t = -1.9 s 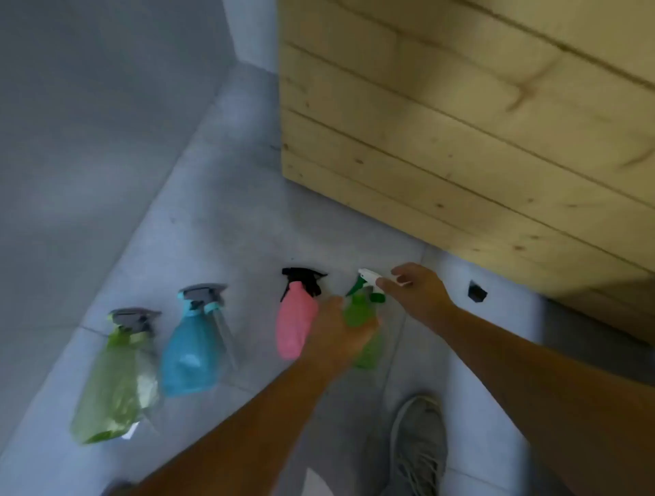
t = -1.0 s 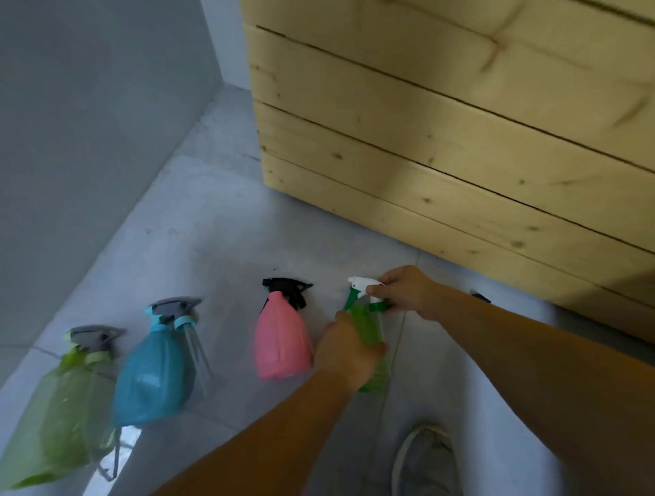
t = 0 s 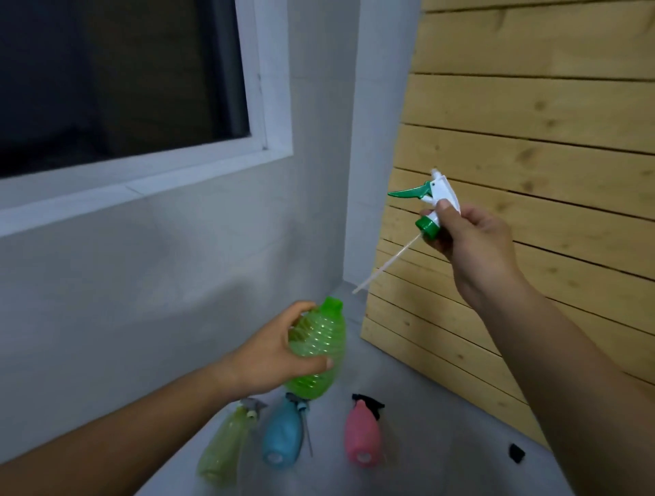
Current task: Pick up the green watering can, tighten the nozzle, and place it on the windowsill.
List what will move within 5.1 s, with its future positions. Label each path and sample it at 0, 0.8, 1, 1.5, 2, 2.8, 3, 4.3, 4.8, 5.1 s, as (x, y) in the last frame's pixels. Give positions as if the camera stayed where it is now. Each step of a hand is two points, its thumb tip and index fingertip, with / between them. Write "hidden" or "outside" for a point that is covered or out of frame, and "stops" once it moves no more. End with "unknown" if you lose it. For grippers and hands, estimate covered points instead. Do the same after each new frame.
green ribbed bottle: (317, 350) (327, 362) (328, 362) (327, 363) (332, 363) (334, 364) (336, 354) (252, 163) (227, 136) (227, 138)
white and green spray nozzle: (436, 196) (355, 279) (353, 284) (351, 282) (354, 283) (355, 280) (353, 268) (237, 95) (217, 76) (213, 80)
left hand: (326, 366)/(325, 319) (341, 369)/(343, 325) (343, 366)/(346, 327) (340, 364)/(344, 337) (345, 363)/(349, 338) (346, 359)/(349, 335) (343, 344)/(350, 330) (246, 160)/(246, 149) (231, 130)/(222, 126) (228, 132)/(214, 129)
right hand: (442, 204)/(433, 208) (357, 291)/(354, 290) (354, 311)/(347, 294) (344, 298)/(339, 295) (346, 306)/(341, 300) (350, 311)/(344, 300) (353, 292)/(343, 289) (253, 163)/(254, 137) (232, 132)/(239, 125) (231, 136)/(236, 129)

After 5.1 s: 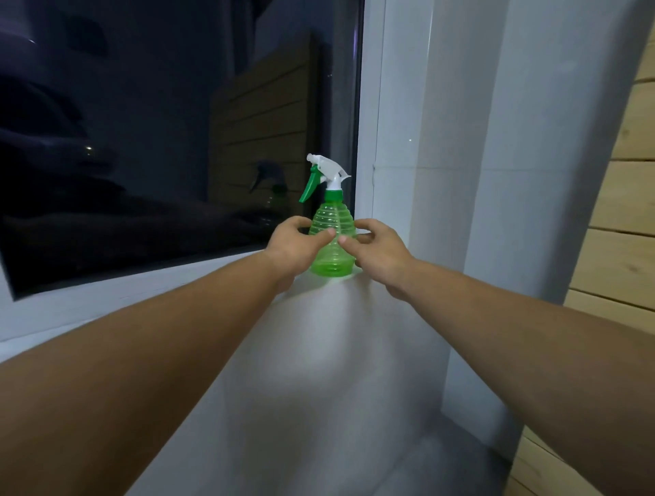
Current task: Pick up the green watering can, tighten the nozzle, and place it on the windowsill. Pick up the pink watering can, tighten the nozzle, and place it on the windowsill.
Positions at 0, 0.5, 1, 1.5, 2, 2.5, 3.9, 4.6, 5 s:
left hand: (336, 233)/(317, 226) (326, 234)/(284, 224) (445, 479)/(416, 454) outside outside outside outside outside unknown
right hand: (339, 239)/(346, 229) (355, 247)/(377, 229) outside outside outside outside outside outside outside

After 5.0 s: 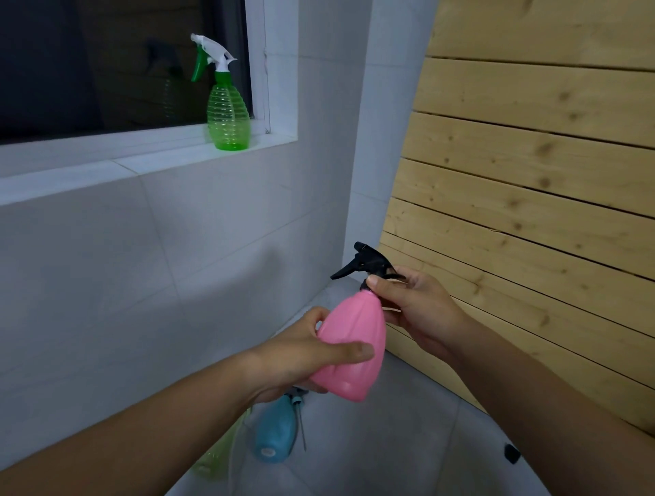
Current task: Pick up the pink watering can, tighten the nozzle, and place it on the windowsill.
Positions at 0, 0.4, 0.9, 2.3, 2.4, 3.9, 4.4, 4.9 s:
pink bottle: (351, 346) (355, 346) (354, 347) (342, 344) (343, 345) (315, 324) (219, 174) (175, 122)
black spray nozzle: (369, 263) (370, 261) (367, 261) (357, 250) (356, 250) (324, 226) (187, 73) (143, 36)
left hand: (372, 355)/(350, 322) (363, 344)/(353, 322) (355, 322)/(356, 324) (348, 309)/(359, 321) (344, 304)/(359, 315) (324, 294)/(324, 284) (203, 150)/(202, 155) (160, 104)/(165, 105)
right hand: (366, 281)/(365, 275) (366, 279)/(362, 272) (364, 277)/(360, 277) (362, 269)/(354, 269) (362, 269)/(356, 265) (337, 249)/(323, 253) (212, 160)/(219, 126) (173, 106)/(191, 92)

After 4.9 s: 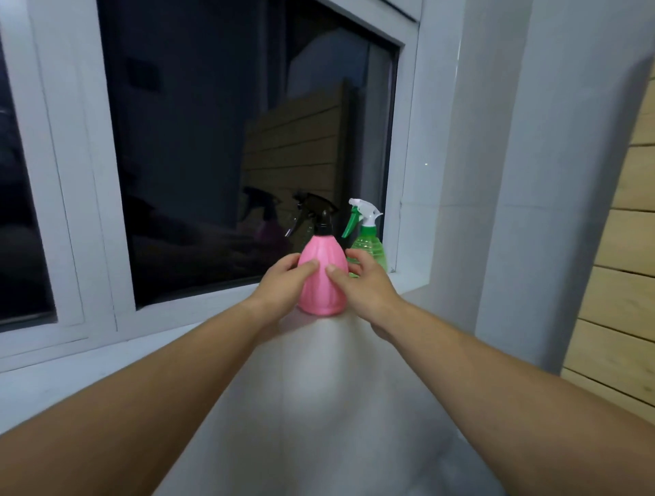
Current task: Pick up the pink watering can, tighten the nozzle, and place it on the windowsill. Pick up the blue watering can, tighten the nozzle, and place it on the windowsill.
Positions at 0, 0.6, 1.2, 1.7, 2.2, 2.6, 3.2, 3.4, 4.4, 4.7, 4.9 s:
black spray nozzle: (316, 208) (313, 209) (324, 218) stops
grey and blue spray nozzle: outside outside outside outside outside outside outside (616, 488) outside outside outside
left hand: (316, 264)/(318, 262) (312, 276)/(301, 259) (364, 392)/(352, 370) outside outside outside outside outside outside outside outside
right hand: (329, 267)/(343, 249) (321, 288)/(340, 262) (397, 388)/(404, 379) outside outside outside outside outside outside outside outside

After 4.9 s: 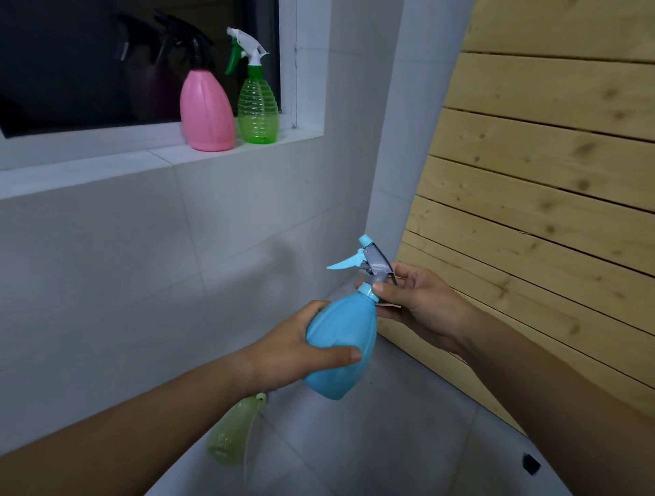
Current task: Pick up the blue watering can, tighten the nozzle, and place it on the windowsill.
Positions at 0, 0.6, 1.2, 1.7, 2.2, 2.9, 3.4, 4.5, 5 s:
blue bottle: (341, 345) (347, 345) (353, 342) (350, 337) (353, 337) (352, 338) (345, 336) (279, 249) (141, 109)
grey and blue spray nozzle: (372, 261) (364, 260) (366, 255) (368, 244) (367, 249) (364, 251) (368, 247) (268, 156) (104, 2)
left hand: (360, 350)/(348, 310) (372, 340)/(348, 321) (373, 338)/(353, 321) (373, 335)/(362, 307) (363, 313)/(364, 302) (377, 330)/(352, 311) (365, 322)/(355, 306) (281, 235)/(284, 232) (138, 94)/(128, 97)
right hand: (371, 286)/(362, 271) (367, 279)/(360, 267) (368, 274)/(361, 261) (372, 267)/(361, 251) (370, 268)/(362, 254) (368, 269)/(359, 256) (374, 262)/(362, 255) (299, 252)/(299, 227) (148, 114)/(171, 85)

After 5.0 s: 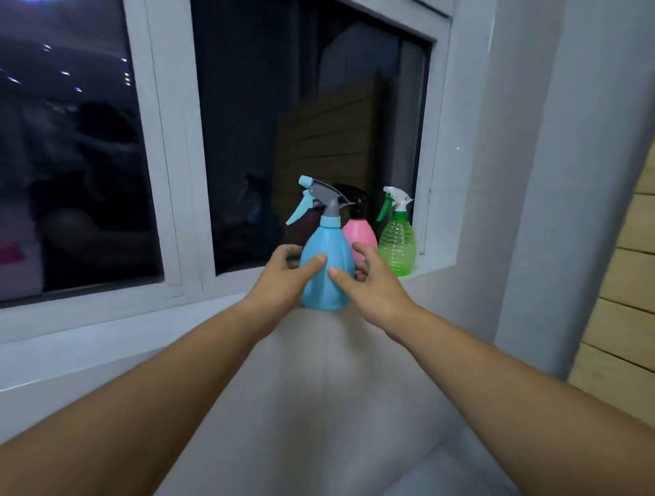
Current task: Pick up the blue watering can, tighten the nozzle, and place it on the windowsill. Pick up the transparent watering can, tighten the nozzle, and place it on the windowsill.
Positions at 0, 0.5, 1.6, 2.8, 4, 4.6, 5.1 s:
blue bottle: (327, 268) (305, 262) stops
grey and blue spray nozzle: (321, 195) (296, 199) (302, 201) stops
grey and pale green spray nozzle: outside outside outside outside outside (620, 461) (574, 475)
left hand: (324, 254)/(311, 251) (303, 249)/(290, 243) (332, 343)/(321, 344) outside outside outside outside
right hand: (328, 269)/(345, 241) (307, 263)/(319, 242) (380, 380)/(385, 369) outside outside (615, 480)/(608, 481) outside/(551, 478)

